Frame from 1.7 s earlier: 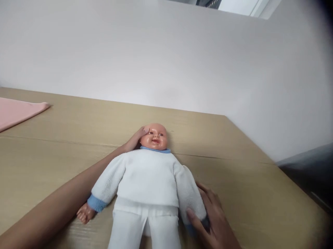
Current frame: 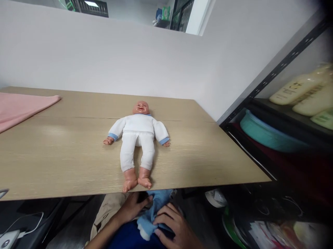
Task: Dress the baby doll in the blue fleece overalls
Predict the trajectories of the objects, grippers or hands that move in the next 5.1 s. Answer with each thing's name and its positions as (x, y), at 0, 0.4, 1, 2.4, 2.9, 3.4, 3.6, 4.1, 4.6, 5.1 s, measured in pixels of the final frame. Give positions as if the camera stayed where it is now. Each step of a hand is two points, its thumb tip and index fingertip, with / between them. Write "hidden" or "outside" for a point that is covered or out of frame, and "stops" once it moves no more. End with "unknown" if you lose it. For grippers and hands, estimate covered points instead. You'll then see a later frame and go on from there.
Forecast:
blue fleece overalls: (153, 211) (159, 211) (158, 225) (151, 189) (146, 191) (149, 186) (147, 188) (147, 177) (146, 158) (139, 172)
left hand: (152, 199)/(153, 190) (152, 203)/(151, 191) (152, 235)/(159, 175) (130, 188)/(139, 179) (119, 203)/(128, 195) (132, 178)/(144, 175) (140, 203)/(145, 177) (134, 171)/(136, 163) (136, 155)/(138, 148) (129, 165)/(128, 162)
right hand: (158, 228)/(154, 224) (179, 199)/(174, 200) (169, 204)/(171, 204) unknown

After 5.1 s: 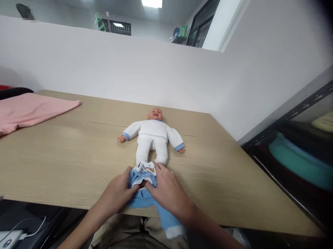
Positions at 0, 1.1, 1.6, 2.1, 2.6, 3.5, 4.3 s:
blue fleece overalls: (147, 192) (153, 179) (156, 180) (161, 180) (167, 181) (165, 177) (163, 169)
left hand: (137, 182)/(136, 177) (135, 172)/(137, 167) (135, 156)/(133, 159) (167, 166)/(161, 163) (162, 174)/(159, 175) (163, 171)/(165, 173) (159, 163)/(167, 165)
right hand: (148, 179)/(148, 171) (148, 175)/(146, 160) (167, 169)/(158, 159) (168, 171)/(166, 170) (175, 172)/(164, 171) (176, 171)/(166, 169) (176, 164)/(164, 161)

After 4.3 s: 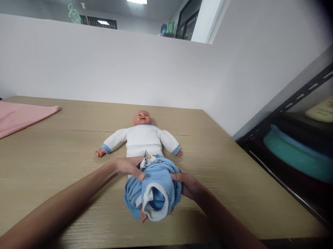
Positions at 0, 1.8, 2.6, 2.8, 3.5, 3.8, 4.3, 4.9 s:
blue fleece overalls: (154, 184) (164, 204) (154, 204) (153, 202) (151, 188) (150, 188) (147, 182) (145, 181)
left hand: (147, 180)/(159, 177) (153, 202)/(156, 181) (159, 199)/(161, 178) (157, 195)/(161, 177) (160, 193)/(156, 180) (152, 190)/(148, 172) (126, 181)/(126, 178) (130, 171)/(128, 169)
right hand: (169, 176)/(155, 170) (176, 209)/(176, 196) (175, 196)/(173, 189) (174, 190)/(173, 191) (169, 190)/(164, 171) (171, 183)/(169, 179) (163, 161)/(164, 161) (158, 160)/(158, 157)

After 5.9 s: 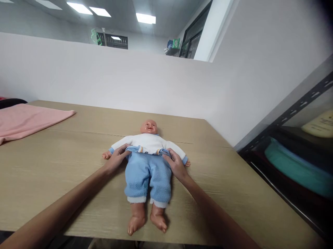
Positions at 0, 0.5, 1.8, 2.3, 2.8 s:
right hand: (162, 152)/(163, 154) (159, 147)/(160, 151) (167, 148)/(164, 146) (166, 152)/(162, 150) (162, 158)/(164, 156)

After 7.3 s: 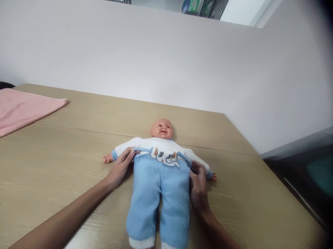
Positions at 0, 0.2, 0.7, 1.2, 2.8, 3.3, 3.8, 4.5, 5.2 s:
left hand: (136, 151)/(140, 154) (137, 153)/(139, 155) (133, 153)/(134, 154) (129, 160)/(131, 159) unknown
right hand: (190, 168)/(189, 164) (182, 160)/(182, 153) (127, 150)/(119, 148) unknown

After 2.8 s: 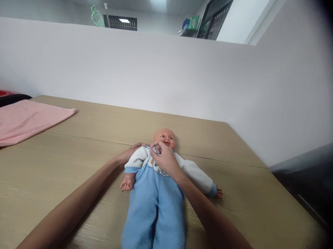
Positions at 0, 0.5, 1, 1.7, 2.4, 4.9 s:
blue fleece overalls: (157, 202) (160, 201) (161, 198) (160, 207) (160, 210) (158, 204)
right hand: (151, 150)/(151, 149) (163, 153)/(159, 151) (172, 156)/(173, 157) (219, 182)/(222, 171) (181, 174)/(183, 170) unknown

